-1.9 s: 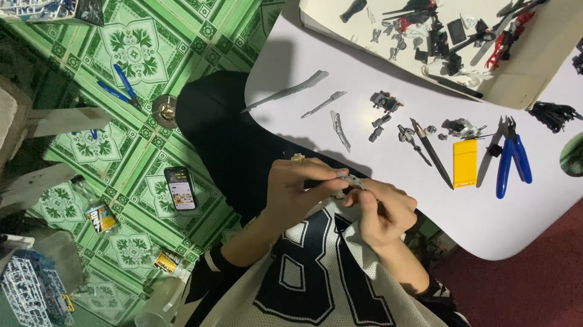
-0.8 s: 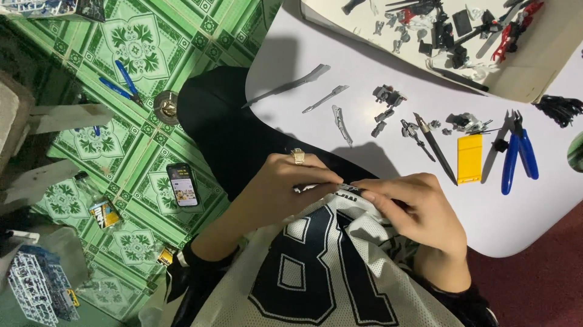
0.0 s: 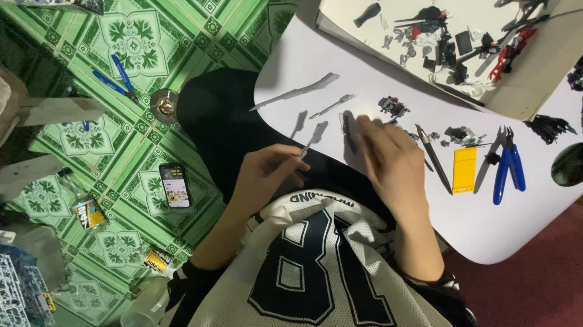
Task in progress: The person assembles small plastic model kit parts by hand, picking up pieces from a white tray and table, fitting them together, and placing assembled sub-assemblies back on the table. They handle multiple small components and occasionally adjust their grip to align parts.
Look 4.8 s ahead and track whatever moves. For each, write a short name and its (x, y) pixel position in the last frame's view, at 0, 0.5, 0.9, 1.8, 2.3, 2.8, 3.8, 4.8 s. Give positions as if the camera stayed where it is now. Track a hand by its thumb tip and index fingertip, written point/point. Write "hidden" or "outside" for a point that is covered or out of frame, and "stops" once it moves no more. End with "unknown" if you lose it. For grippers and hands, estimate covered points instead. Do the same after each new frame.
gray plastic model strip with wide end: (312, 142) (302, 136) (324, 150) (320, 157) (329, 164) (327, 164) (353, 169) (339, 192)
slim gray plastic blade piece: (332, 106) (337, 109) (371, 138) (377, 139) (381, 145) (384, 145) (402, 167) (399, 193)
left hand: (300, 162)/(306, 154) (282, 160)/(299, 140) (296, 159)/(310, 134) (304, 147)/(338, 148) (323, 172)/(341, 155) (323, 171)/(339, 155) (327, 170)/(333, 160) (331, 199)/(334, 187)
right hand: (363, 133)/(360, 122) (349, 109)/(346, 104) (365, 150)/(364, 151) (339, 160)/(341, 158) (346, 161)/(346, 161) (346, 161)/(351, 158) (384, 167)/(377, 162) (357, 199)/(366, 185)

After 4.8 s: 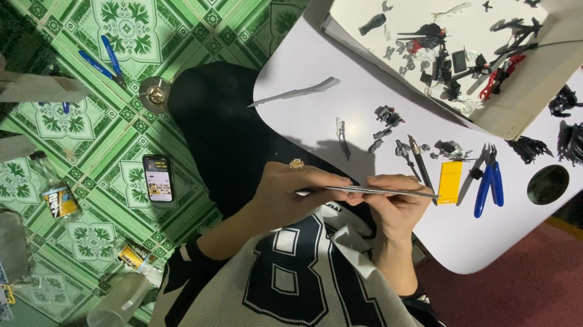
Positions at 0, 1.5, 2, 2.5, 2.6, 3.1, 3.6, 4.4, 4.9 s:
gray plastic model strip with wide end: (346, 189) (358, 190) (359, 190) (365, 200) (365, 200) (365, 204) (366, 208) (367, 214) (365, 207)
slim gray plastic blade piece: (401, 193) (409, 182) (415, 182) (420, 202) (420, 202) (422, 208) (418, 206) (418, 221) (421, 210)
left hand: (343, 194)/(349, 182) (341, 197)/(349, 190) (345, 200)/(351, 192) (346, 205)/(353, 199) (346, 208)/(354, 199) (348, 209)/(355, 201) (349, 211)/(357, 202) (354, 216)/(359, 208) (350, 210)/(356, 204)
right hand: (360, 197)/(368, 184) (370, 192)/(390, 177) (377, 193)/(414, 192) (378, 205)/(408, 210) (378, 205)/(408, 211) (378, 209)/(405, 218) (379, 212)/(394, 198) (369, 218)/(372, 210) (382, 215)/(382, 205)

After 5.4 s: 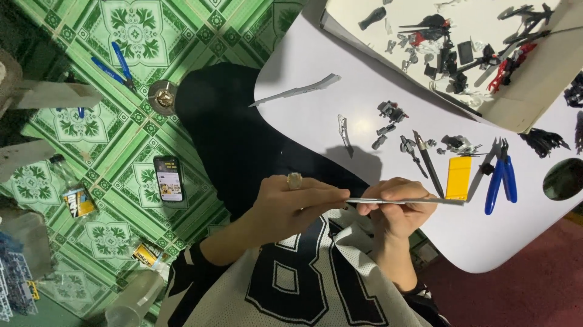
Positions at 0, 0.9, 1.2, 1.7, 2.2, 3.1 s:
gray plastic model strip with wide end: (361, 201) (351, 196) (355, 195) (358, 192) (338, 179) (335, 186)
slim gray plastic blade piece: (421, 201) (413, 196) (398, 200) (395, 194) (375, 172) (390, 175)
left hand: (338, 201)/(347, 198) (329, 199)/(332, 189) (359, 203)/(365, 182) (357, 193)/(352, 208) (334, 183)/(330, 202) (328, 193)/(318, 206)
right hand: (387, 206)/(387, 196) (391, 201)/(388, 189) (372, 198)/(371, 192) (372, 193)/(369, 190) (361, 181)/(367, 178) (364, 184)/(359, 177)

